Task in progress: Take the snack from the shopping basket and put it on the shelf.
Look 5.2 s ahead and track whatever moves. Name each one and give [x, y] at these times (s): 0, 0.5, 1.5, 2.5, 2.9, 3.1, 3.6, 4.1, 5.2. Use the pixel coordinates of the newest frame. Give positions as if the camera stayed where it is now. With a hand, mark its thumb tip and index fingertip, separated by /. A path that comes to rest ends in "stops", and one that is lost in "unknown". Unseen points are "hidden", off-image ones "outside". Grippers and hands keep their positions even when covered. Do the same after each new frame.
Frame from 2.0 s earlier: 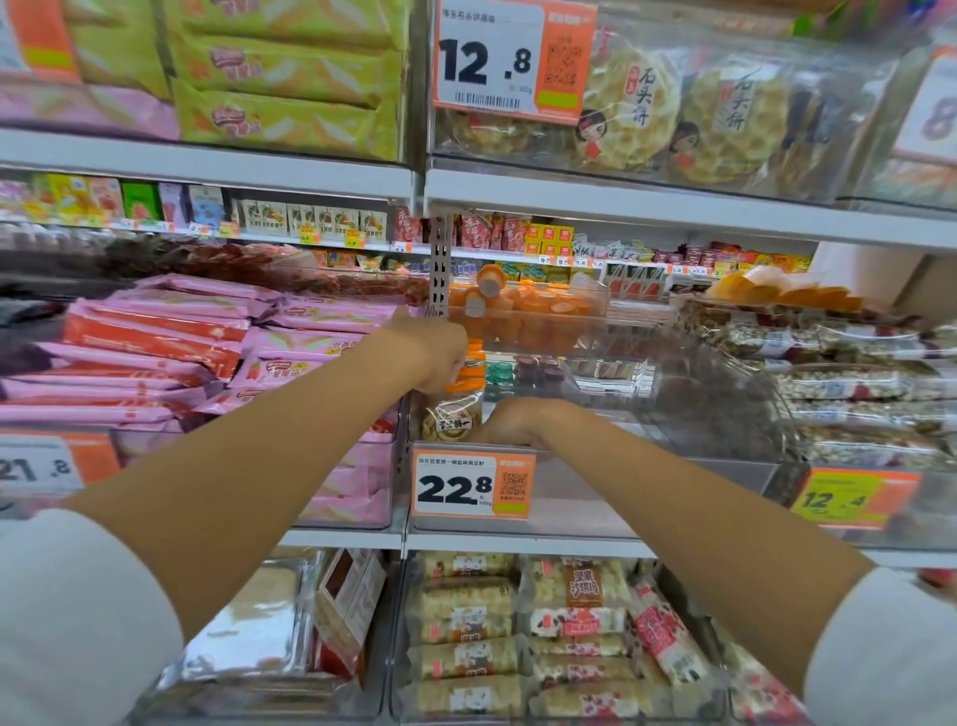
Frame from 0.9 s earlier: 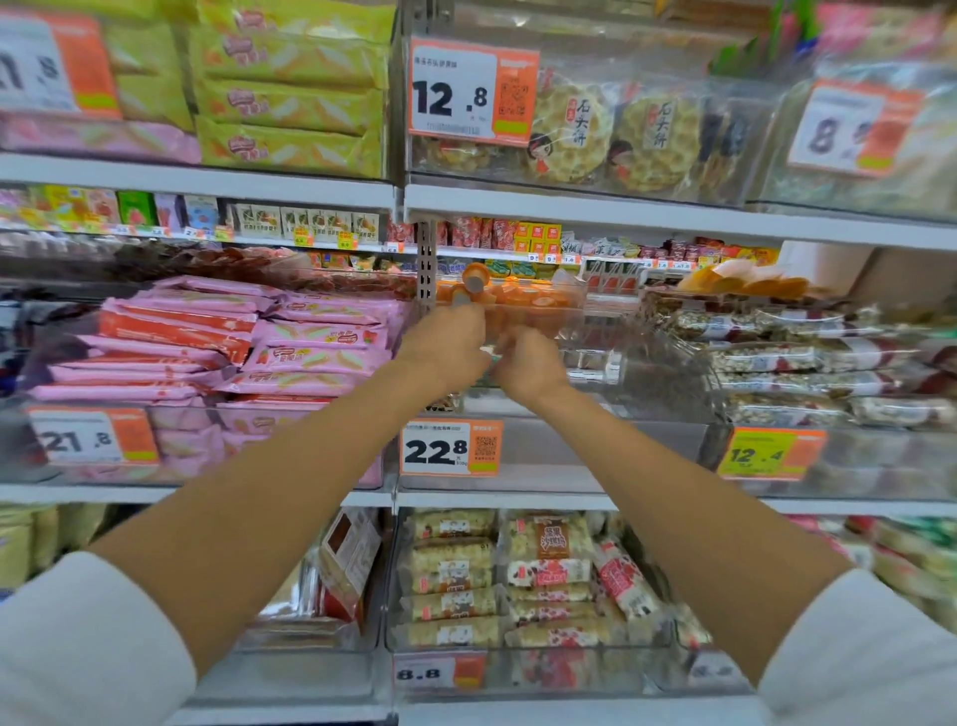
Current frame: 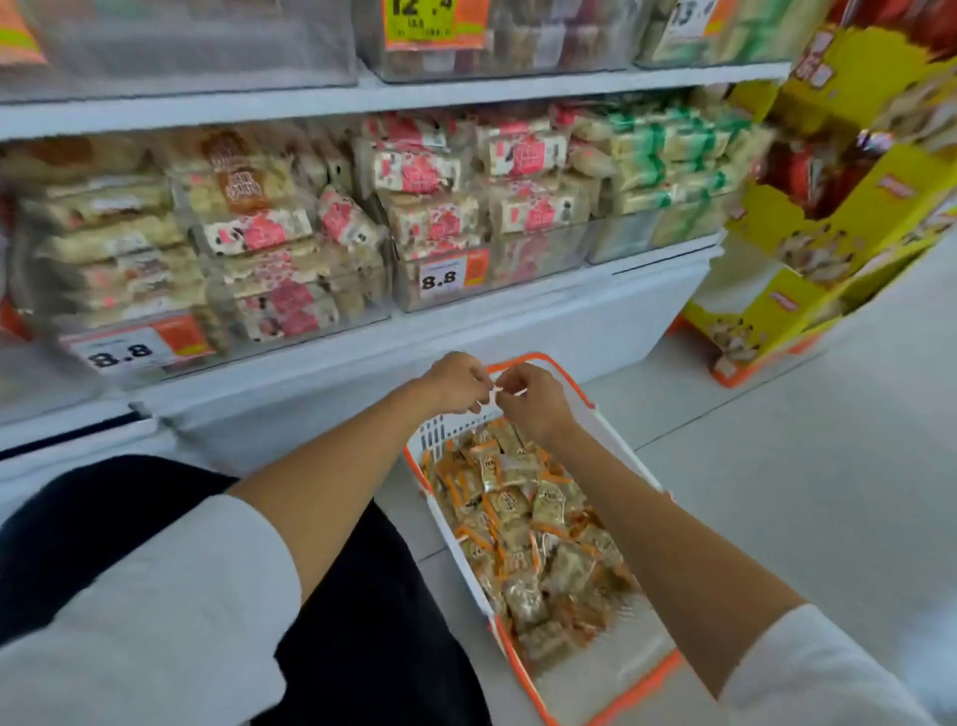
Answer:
orange-edged snack packet: hidden hidden [414, 379] outside outside outside outside outside outside
left hand: [487, 397]/[486, 399] [452, 471]/[457, 476] [431, 350]/[418, 379] outside outside outside outside outside outside
right hand: [499, 398]/[500, 393] [490, 551]/[484, 550] [442, 367]/[446, 355] outside/[176, 6] outside outside outside/[37, 51] [8, 21]/[42, 45] [45, 21]/[80, 25]

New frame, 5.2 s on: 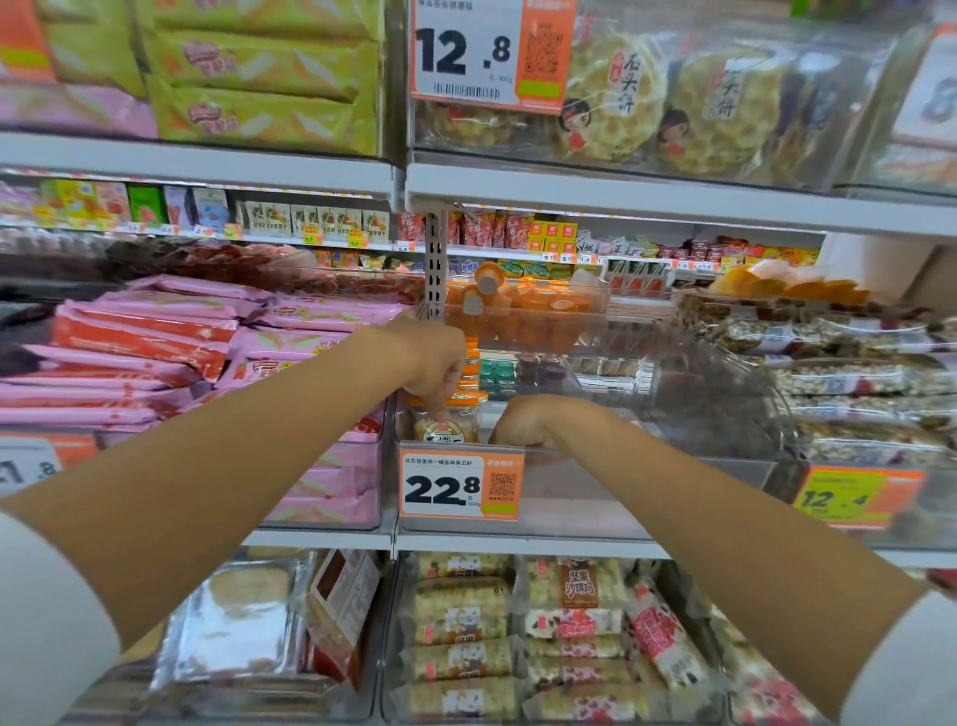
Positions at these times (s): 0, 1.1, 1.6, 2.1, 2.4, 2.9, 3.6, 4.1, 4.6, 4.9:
orange-edged snack packet: hidden hidden hidden hidden outside outside [653, 598] [515, 366] [452, 427] [450, 425]
left hand: [452, 426]/[443, 399] outside outside outside outside outside [627, 575]/[663, 604] [514, 330]/[513, 330] [431, 409]/[432, 404] [422, 391]/[429, 397]
right hand: [490, 445]/[500, 435] outside outside outside outside outside [676, 657]/[685, 640] [523, 397]/[547, 403] [471, 461]/[489, 461] [482, 463]/[483, 469]

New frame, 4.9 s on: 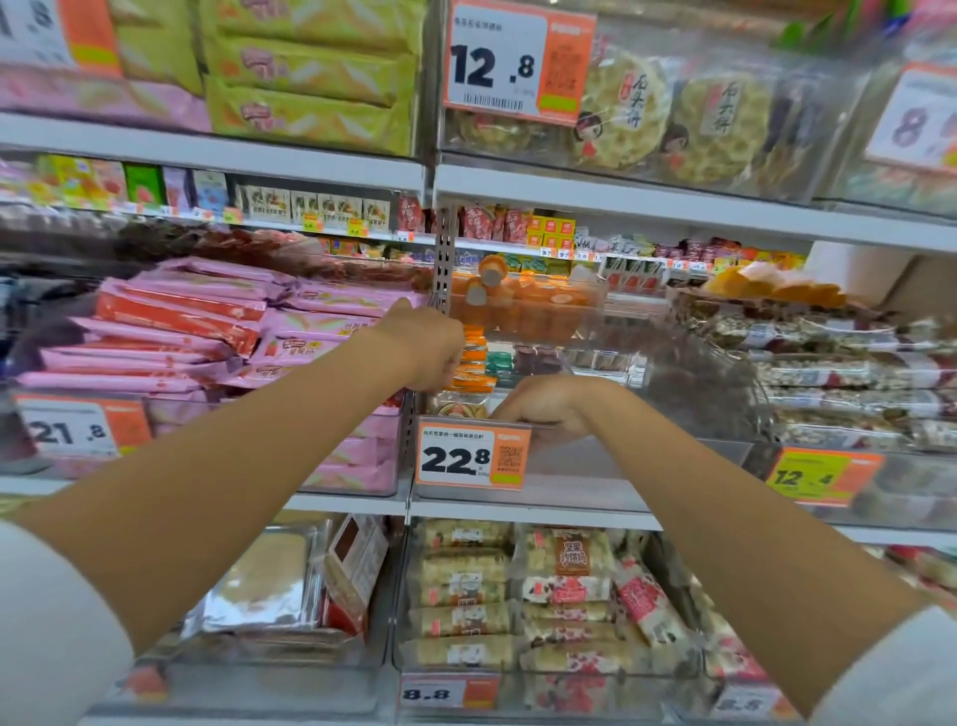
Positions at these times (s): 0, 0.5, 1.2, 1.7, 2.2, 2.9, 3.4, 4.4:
orange-edged snack packet: hidden hidden hidden hidden hidden outside outside [595, 429]
left hand: [436, 373]/[442, 379] [604, 391]/[599, 387] outside outside outside outside outside [586, 375]/[586, 391]
right hand: [489, 441]/[489, 447] [616, 370]/[600, 388] outside outside outside outside outside [617, 429]/[613, 430]

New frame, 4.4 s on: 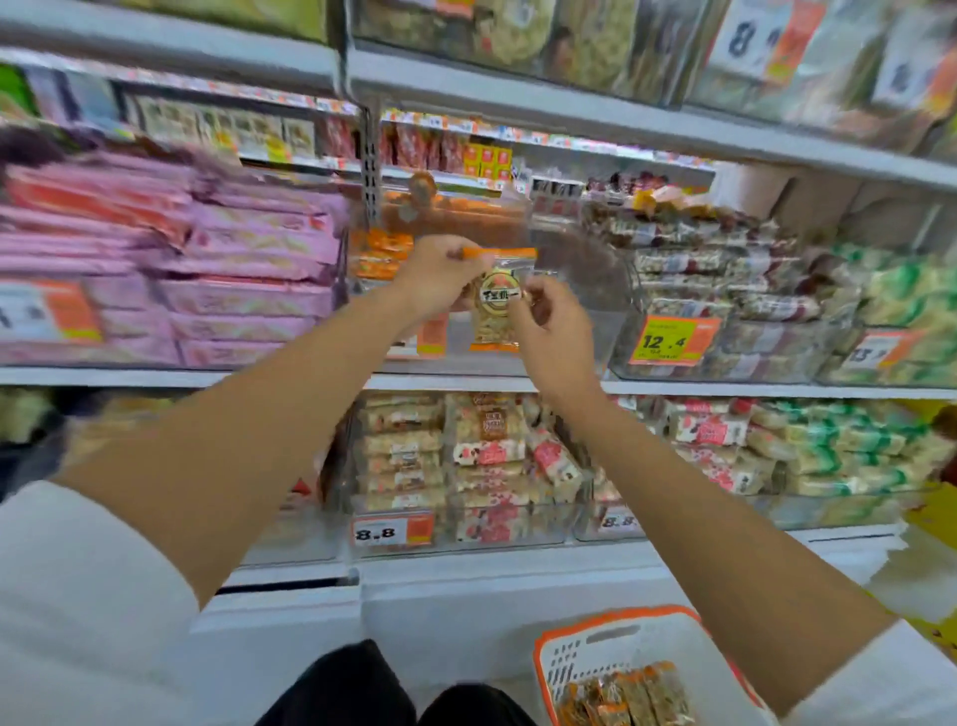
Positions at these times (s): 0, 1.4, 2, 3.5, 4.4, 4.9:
orange-edged snack packet: hidden hidden hidden [618, 677] [552, 406] [421, 238]
left hand: [491, 254]/[491, 267] [503, 284]/[499, 298] [653, 627]/[647, 634] [604, 694]/[615, 663] [549, 393]/[545, 401] [413, 213]/[410, 217]
right hand: [515, 296]/[512, 298] [517, 298]/[510, 299] [661, 622]/[655, 626] [633, 654]/[606, 678] [569, 432]/[578, 426] [434, 263]/[448, 260]

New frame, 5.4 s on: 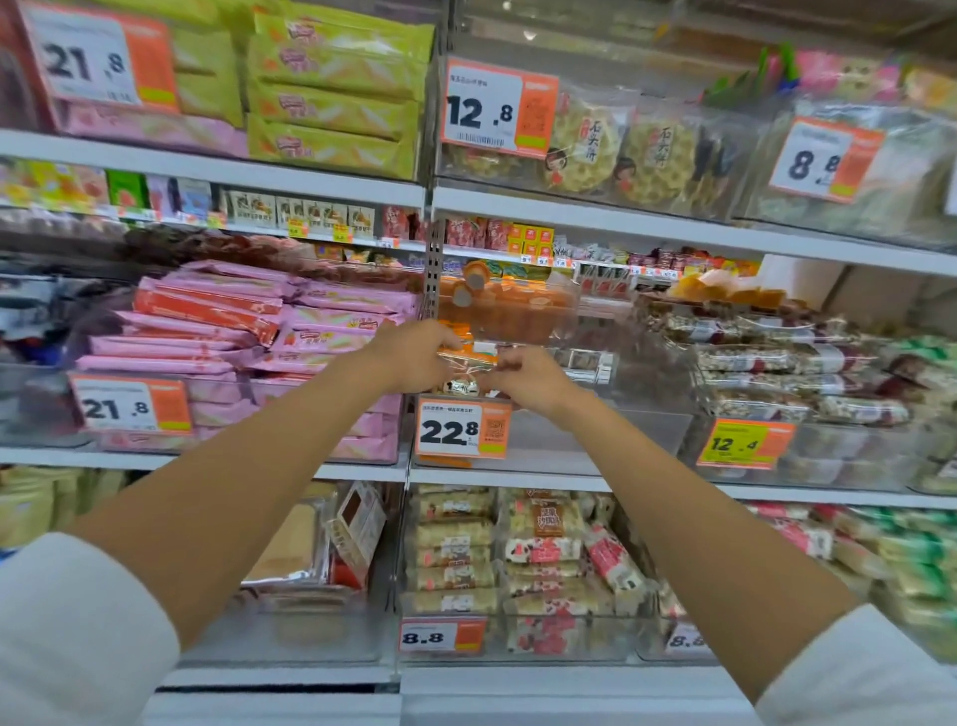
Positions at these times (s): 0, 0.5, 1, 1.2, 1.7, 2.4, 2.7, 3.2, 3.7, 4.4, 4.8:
orange-edged snack packet: hidden hidden hidden hidden hidden hidden hidden outside outside [516, 399] [463, 363]
left hand: [458, 368]/[462, 355] [447, 381]/[456, 382] [432, 378]/[450, 379] [459, 345]/[468, 349] [634, 523]/[637, 557] outside outside outside [667, 700]/outside [504, 369]/[507, 383] [447, 338]/[448, 350]
right hand: [473, 381]/[497, 386] [480, 350]/[482, 392] [474, 378]/[477, 397] [501, 375]/[488, 363] [647, 542]/[638, 542] outside outside outside [709, 725]/outside [521, 410]/[547, 368] [463, 375]/[480, 336]

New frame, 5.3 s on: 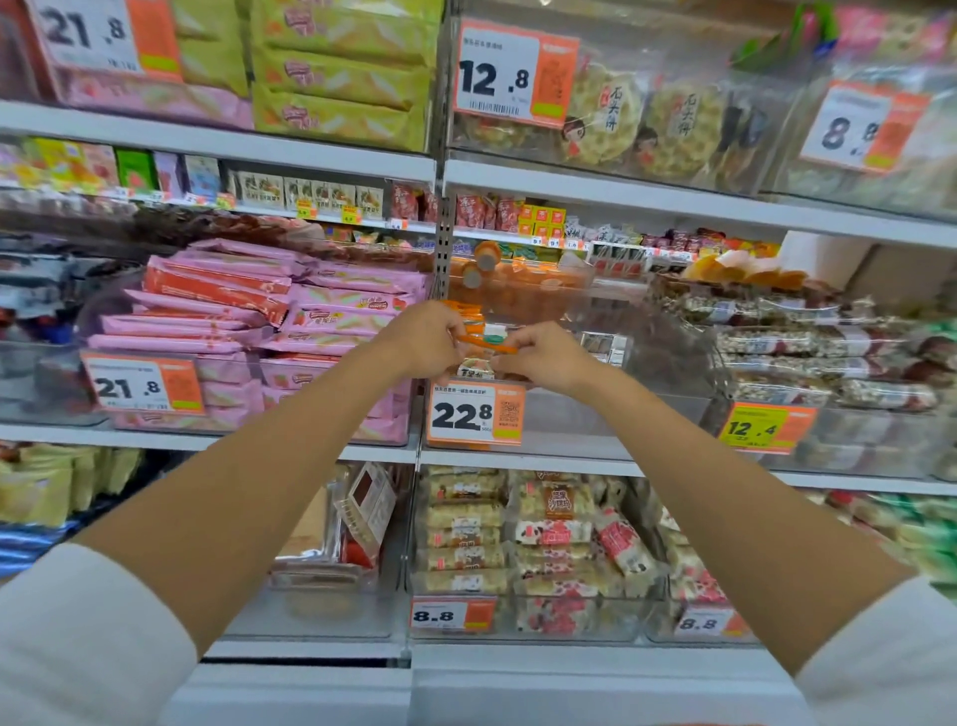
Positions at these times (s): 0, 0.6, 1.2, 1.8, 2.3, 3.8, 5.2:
left hand: [460, 350]/[454, 358] [452, 362]/[448, 366] [458, 356]/[436, 370] [458, 302]/[459, 321] [460, 303]/[468, 322] outside outside
right hand: [493, 361]/[499, 375] [482, 373]/[493, 386] [482, 369]/[488, 389] [518, 318]/[518, 341] [494, 306]/[495, 373] outside outside

